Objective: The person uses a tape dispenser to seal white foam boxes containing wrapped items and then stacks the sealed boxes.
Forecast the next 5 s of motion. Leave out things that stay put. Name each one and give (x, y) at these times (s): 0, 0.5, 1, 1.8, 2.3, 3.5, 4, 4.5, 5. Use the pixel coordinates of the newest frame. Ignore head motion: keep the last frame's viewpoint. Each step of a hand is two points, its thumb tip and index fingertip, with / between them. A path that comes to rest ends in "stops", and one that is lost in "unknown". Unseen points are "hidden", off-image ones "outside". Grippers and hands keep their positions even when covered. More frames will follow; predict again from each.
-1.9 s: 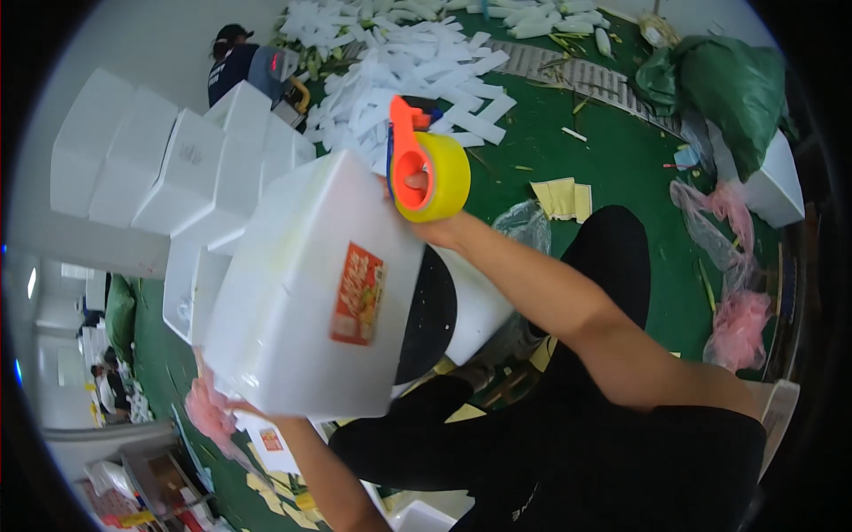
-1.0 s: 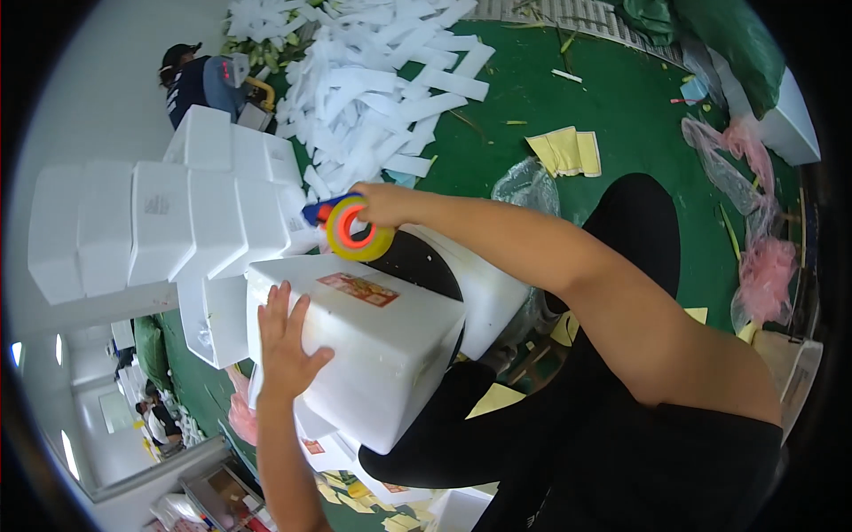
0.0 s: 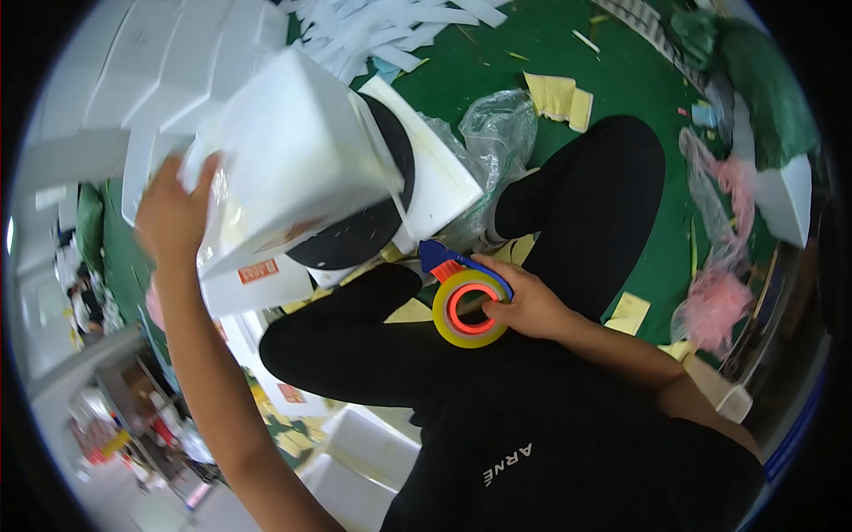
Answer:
orange and blue tape dispenser with yellow tape: (466, 301) (382, 250) (450, 260) (343, 105) hidden (264, 525) (375, 281) (471, 283) (458, 269)
sealed white foam box with red label: (293, 166) (297, 163) (275, 173) (179, 254) hidden outside stops
round black turntable: (362, 219) (394, 151) (338, 224) (382, 211) stops
left hand: (221, 169)/(200, 153) (290, 166)/(273, 116) (185, 212)/(183, 199) (261, 438)/(184, 444) unknown
right hand: (486, 308)/(477, 260) (395, 251)/(360, 240) (444, 248)/(425, 225) (308, 129)/(280, 142) unknown

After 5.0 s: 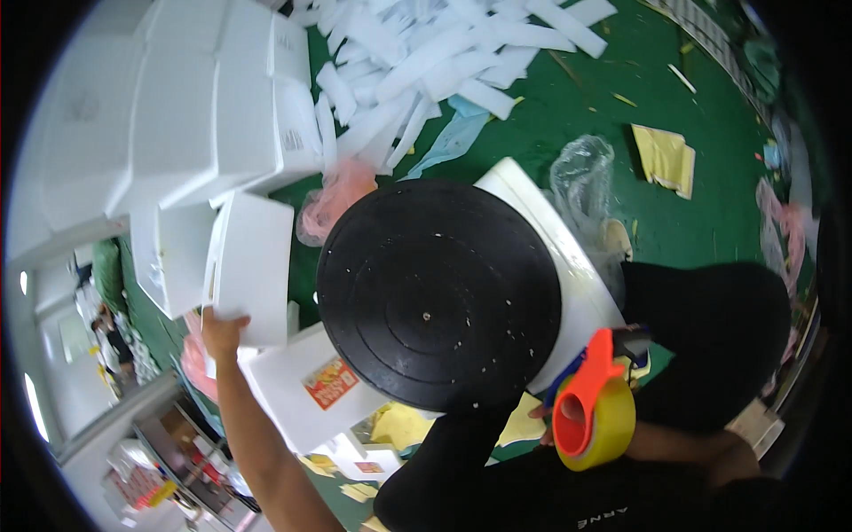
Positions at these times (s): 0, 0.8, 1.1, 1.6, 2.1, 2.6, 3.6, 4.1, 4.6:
orange and blue tape dispenser with yellow tape: (594, 406) (601, 341) (606, 336) (618, 336) (610, 356) (565, 388) (574, 351) (586, 337) (588, 232)
white foam box of wrapped corn: (250, 270) (402, 297) (416, 316) (420, 301) (420, 301) (420, 301) (460, 332) (465, 335) (453, 322)
white foam lid with red label: (313, 386) (313, 386) (313, 386) (314, 343) (301, 395) (354, 304) (322, 297) (330, 310) (334, 308)
round black turntable: (437, 298) (437, 298) (437, 298) (437, 298) (437, 298) (437, 298) (517, 316) (511, 317) (511, 353)
left hand: (247, 327)/(222, 318) (450, 401)/(428, 403) (400, 434)/(360, 433) (336, 397)/(332, 405) (302, 443)/(294, 447) (235, 334)/(224, 300) (292, 318)/(243, 275) (367, 331)/(326, 268) (367, 345)/(329, 291)
right hand: (577, 382)/(536, 410) (586, 347)/(564, 340) (592, 345)/(573, 328) (612, 334)/(591, 330) (601, 346)/(581, 343) (552, 387)/(532, 384) (575, 371)/(564, 350) (603, 355)/(584, 327) (611, 258)/(596, 217)

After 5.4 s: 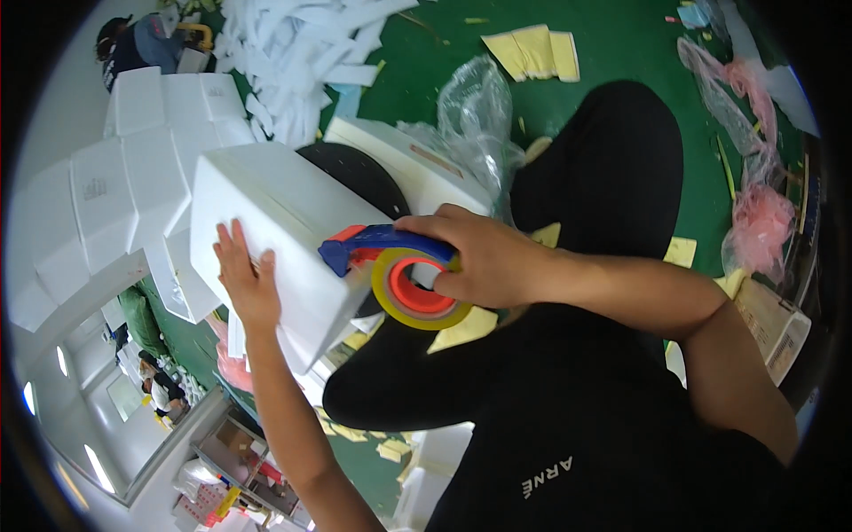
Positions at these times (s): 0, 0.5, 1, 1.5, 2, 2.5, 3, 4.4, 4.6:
orange and blue tape dispenser with yellow tape: (413, 278) (440, 292) (489, 299) (483, 367) (424, 361) (303, 141) (332, 117) (417, 264) (418, 270)
white foam box of wrapped corn: (306, 239) (322, 247) (351, 277) (353, 264) (356, 249) (314, 238) (264, 240) (248, 275) (252, 278)
white foam lid with red label: (256, 259) (267, 267) (292, 283) (289, 276) (286, 268) (294, 275) (318, 302) (287, 329) (286, 327)
round black turntable: (359, 180) (371, 175) (342, 164) (333, 173) (325, 182) (318, 190) (318, 190) (359, 230) (359, 216)
left hand: (269, 249)/(236, 221) (269, 226)/(268, 187) (309, 297)/(269, 264) unknown
right hand: (436, 278)/(407, 220) (475, 302)/(446, 247) (516, 311)/(505, 247) (508, 375)/(480, 323) (433, 357)/(411, 333) (324, 159)/(312, 165) (322, 119)/(299, 131) (443, 264)/(416, 217) (447, 275)/(421, 224)

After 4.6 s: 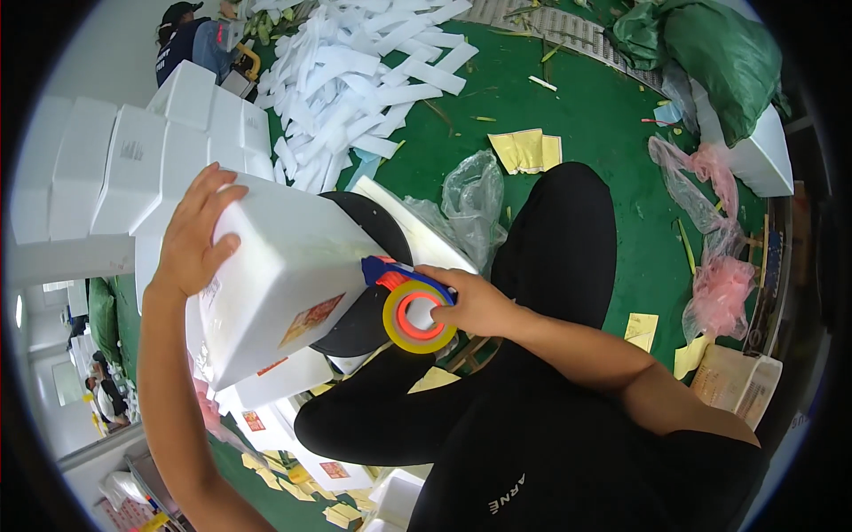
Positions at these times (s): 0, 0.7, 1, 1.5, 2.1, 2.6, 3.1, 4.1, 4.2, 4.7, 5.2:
orange and blue tape dispenser with yellow tape: (415, 309) (469, 378) (411, 383) (426, 363) (350, 169) (328, 142) (380, 178) (462, 342) (469, 331) (407, 339) (485, 250)
white foam box of wrapped corn: (286, 273) (283, 321) (287, 320) (263, 323) (278, 268) (290, 281) (302, 271) (323, 312) (312, 309) (326, 297) (331, 290)
white foam lid with red label: (300, 327) (288, 362) (285, 375) (279, 395) (239, 328) (213, 324) hidden hidden hidden hidden hidden
round black turntable: (370, 259) (381, 285) (385, 280) (378, 307) (396, 282) (396, 282) (396, 282) (351, 205) (358, 344) hidden hidden
left hand: (238, 234)/(237, 194) (252, 297)/(217, 256) (254, 285)/(215, 252) (205, 330)/(171, 300) (299, 376)/(297, 341) (210, 338)/(243, 292) (241, 291)/(213, 255) (257, 313)/(224, 291) (316, 310)/(283, 267) (318, 268)/(277, 236) (214, 390)/(208, 377)
right hand: (439, 315)/(422, 271) (485, 383)/(467, 341) (421, 377)/(388, 347) (428, 349)/(401, 338) (364, 179)/(339, 187) (319, 167)/(297, 175) (385, 180)/(385, 161) (484, 347)/(469, 305) (488, 344)/(475, 301) (413, 336)/(386, 319) (479, 264)/(455, 248)

